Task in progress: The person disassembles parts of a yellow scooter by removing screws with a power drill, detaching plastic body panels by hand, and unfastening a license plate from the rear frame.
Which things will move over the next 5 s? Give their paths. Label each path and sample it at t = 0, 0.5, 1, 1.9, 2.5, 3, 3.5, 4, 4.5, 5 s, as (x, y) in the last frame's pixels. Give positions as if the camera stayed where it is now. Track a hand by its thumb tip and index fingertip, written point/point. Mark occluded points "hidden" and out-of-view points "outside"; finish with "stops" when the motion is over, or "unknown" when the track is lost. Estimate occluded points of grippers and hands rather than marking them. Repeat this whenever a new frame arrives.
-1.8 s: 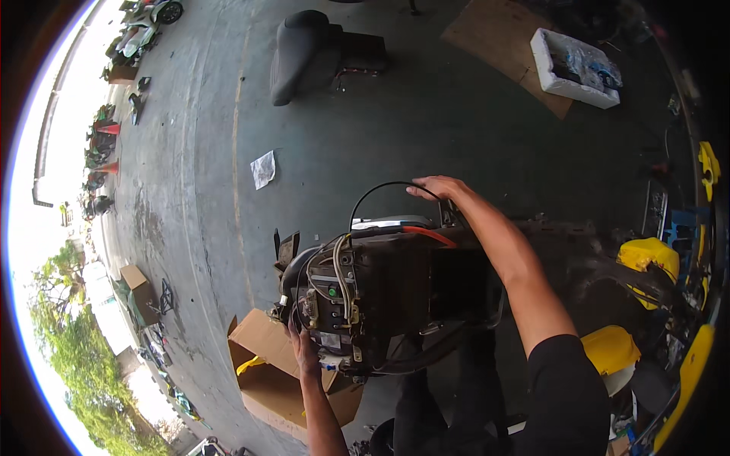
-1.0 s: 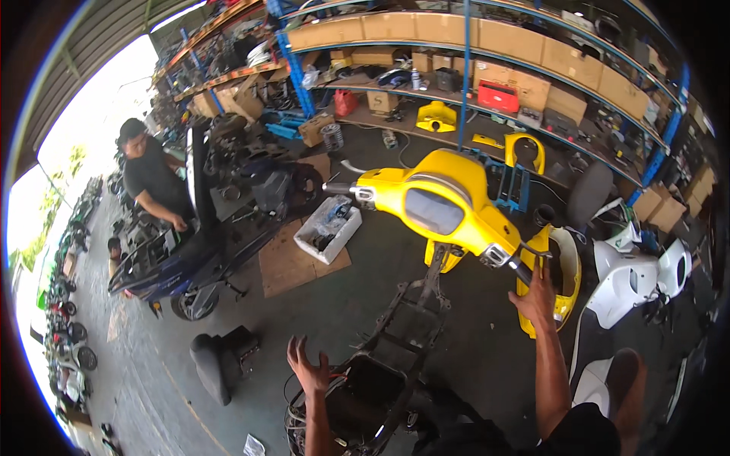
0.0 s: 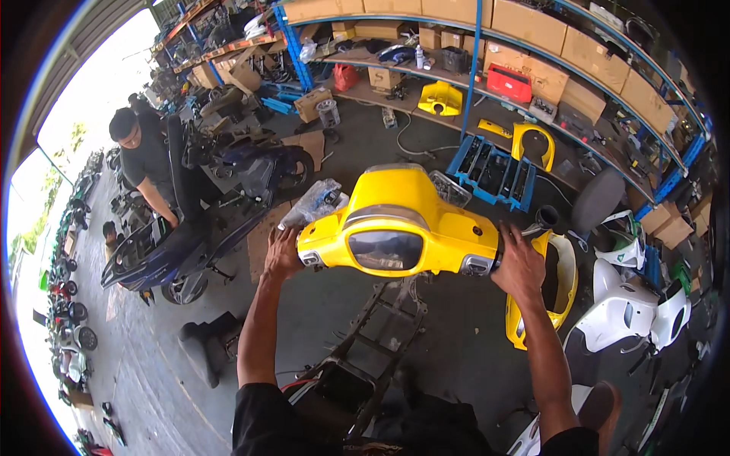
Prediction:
yellow scooter handlebar: (391, 231) (395, 231) (393, 232) (343, 362) (343, 362) hidden hidden hidden hidden hidden
left hand: (308, 259)/(303, 227) (310, 252)/(297, 218) (307, 262)/(298, 234) (392, 427)/(384, 421) outside outside outside outside outside outside
right hand: (497, 267)/(505, 221) (502, 264)/(510, 219) (501, 266)/(509, 225) (478, 247)/(473, 216) (439, 329)/(432, 314) (368, 455)/(364, 451) outside outside outside outside

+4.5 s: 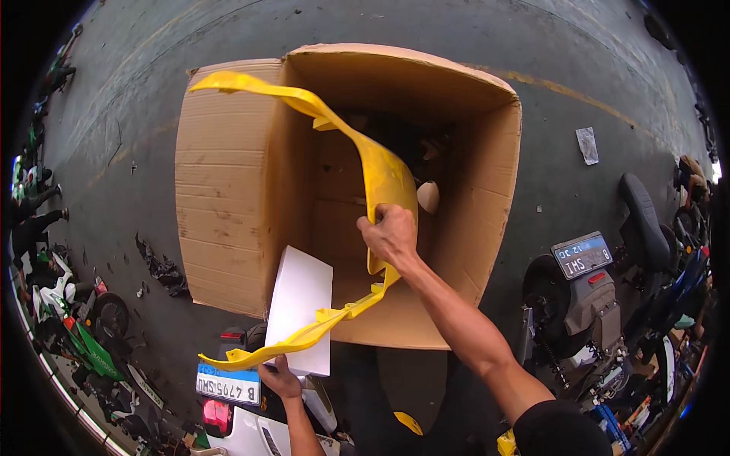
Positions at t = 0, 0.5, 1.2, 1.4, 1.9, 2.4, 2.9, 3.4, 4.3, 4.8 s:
yellow U-shaped body panel: (382, 188) (345, 163) (349, 166) (347, 166) (350, 179) (351, 170) (415, 219) stops
small white box: (301, 308) (322, 321) (377, 303) (370, 303) (373, 294) (367, 286) (381, 268) stops
left hand: (278, 353)/(270, 345) (303, 351)/(304, 347) (373, 345)/(358, 338) (362, 346)/(348, 341) (367, 346)/(349, 336) (365, 331)/(343, 319) (390, 332)/(385, 319) (405, 339)/(399, 332) (388, 405)/(388, 398) (495, 385)/(485, 377)
right hand: (368, 219)/(376, 225) (331, 189)/(335, 189) (329, 207)/(326, 202) (323, 205)/(324, 207) (326, 207)/(325, 207) (313, 205)/(316, 206) (482, 306)/(481, 305) (508, 363)/(504, 364) (570, 312)/(566, 311) (588, 182)/(583, 182)

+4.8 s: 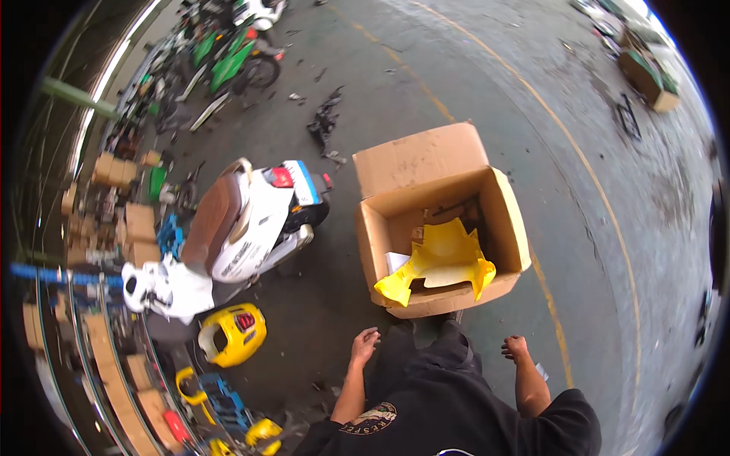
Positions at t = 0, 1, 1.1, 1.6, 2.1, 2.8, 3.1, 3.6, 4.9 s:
left hand: (377, 332)/(376, 328) (550, 369)/(548, 366) (553, 372)/(551, 368) (560, 385)/(563, 377) (521, 405)/(520, 401) (476, 390)/(474, 393) (473, 389)/(472, 392) (471, 388)/(470, 390) (562, 406)/(561, 402)
right hand: (506, 339)/(504, 340) (521, 290)/(519, 287) (521, 298)/(520, 294) (537, 331)/(531, 323) (539, 331)/(541, 326) (451, 353)/(444, 351) (452, 354)/(444, 351) (450, 353)/(445, 351) (492, 401)/(490, 396)

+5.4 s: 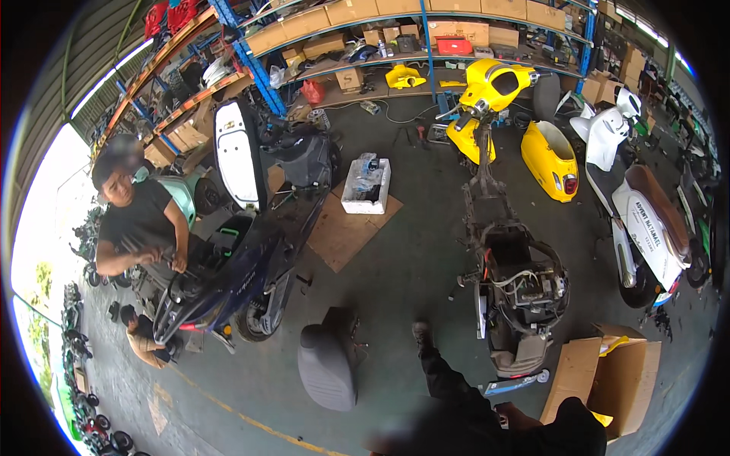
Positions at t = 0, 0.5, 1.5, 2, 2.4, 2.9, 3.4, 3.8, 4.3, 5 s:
black-handled pliers: hidden hidden hidden hidden hidden hidden hidden (470, 100) (466, 92) (427, 194)
left hand: (386, 428)/(386, 428) (352, 311)/(351, 310) (384, 141)/(384, 146) (422, 126)/(419, 129) (420, 124)/(419, 129) (419, 126)/(418, 131) (419, 125)/(417, 129) (420, 126)/(419, 129) (419, 129)/(418, 131) (411, 120)/(409, 123)
right hand: (492, 406)/(492, 405) (420, 233)/(420, 238) (444, 152)/(444, 154) (445, 138)/(446, 142) (445, 149)/(446, 152) (467, 126)/(469, 126) (467, 111)/(469, 114) (468, 102)/(473, 104) (467, 93)/(469, 98) (418, 190)/(418, 197)

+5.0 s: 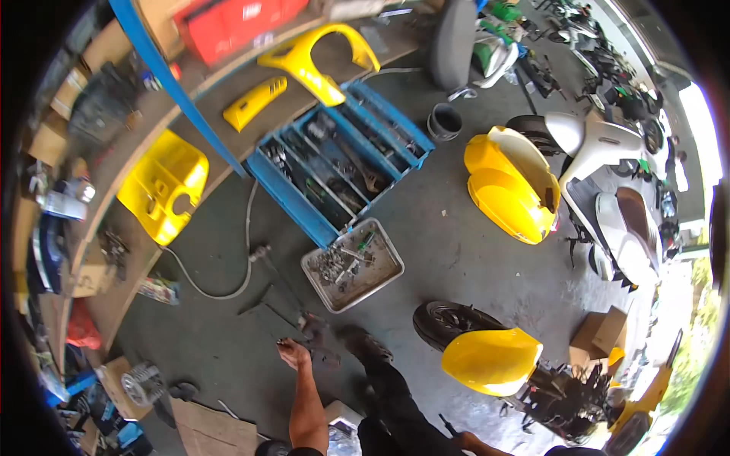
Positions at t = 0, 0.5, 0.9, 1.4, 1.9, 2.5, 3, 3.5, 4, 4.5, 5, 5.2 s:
cordless power drill: (316, 340) hidden hidden hidden outside (545, 449) (539, 421) (537, 417) (537, 422) (555, 425) stops
black-handled pliers: (449, 427) outside outside outside (576, 452) (570, 419) (552, 425) (553, 422) (551, 427) (554, 423) (559, 421) (560, 421)
left hand: (286, 335)/(285, 336) (306, 396)/(295, 390) (448, 428)/(435, 422) (485, 451)/(474, 448) (536, 448)/(528, 450) (537, 443)/(533, 446) (540, 417)/(536, 418) (536, 420)/(531, 421) (539, 420)/(535, 420) (547, 425)/(544, 423) stops
right hand: (445, 440)/(448, 439) outside outside outside outside/(574, 452) (572, 423)/(569, 419) (558, 428)/(553, 424) (557, 427)/(552, 424) (556, 429)/(553, 425) (557, 427)/(552, 425) (564, 425)/(556, 423) (565, 424)/(558, 422)

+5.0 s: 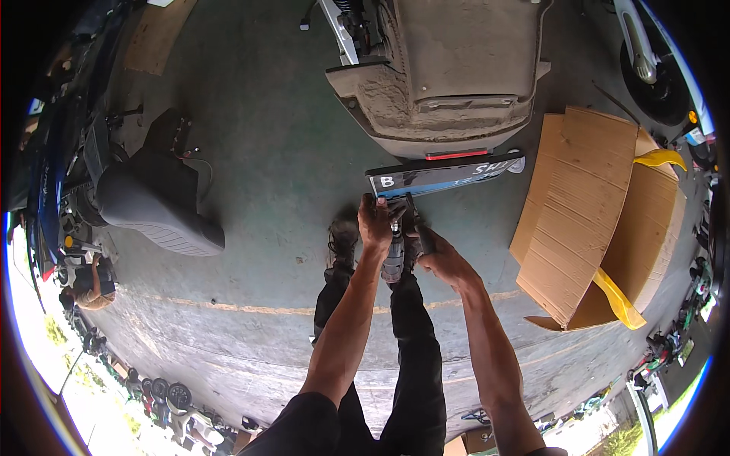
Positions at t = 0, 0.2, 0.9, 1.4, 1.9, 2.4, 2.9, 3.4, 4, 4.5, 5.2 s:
cordless power drill: (395, 242) (397, 241) (387, 253) (383, 252) (377, 258) (403, 234) (401, 235) (404, 243) (379, 240) (379, 243) (382, 247)
black-handled pliers: (420, 226) (422, 227) (428, 228) (437, 226) (429, 239) (423, 238) (422, 233) (424, 231) (425, 242) (430, 227) (430, 234)
left hand: (382, 194)/(385, 189) (386, 195)/(390, 191) (391, 189)/(397, 190) (399, 190)/(398, 181) (412, 191)/(397, 185) (400, 199)/(396, 192) (400, 197)/(396, 195) (394, 194)/(394, 194) (394, 199)/(395, 193) (395, 196)/(396, 191) (425, 204)/(401, 192)
right hand: (423, 264)/(410, 233) (428, 264)/(414, 233) (433, 256)/(422, 228) (443, 253)/(431, 226) (430, 262)/(428, 232) (424, 267)/(418, 242) (424, 265)/(423, 247) (428, 259)/(428, 242) (439, 263)/(434, 254) (438, 249)/(438, 244) (429, 266)/(429, 238)

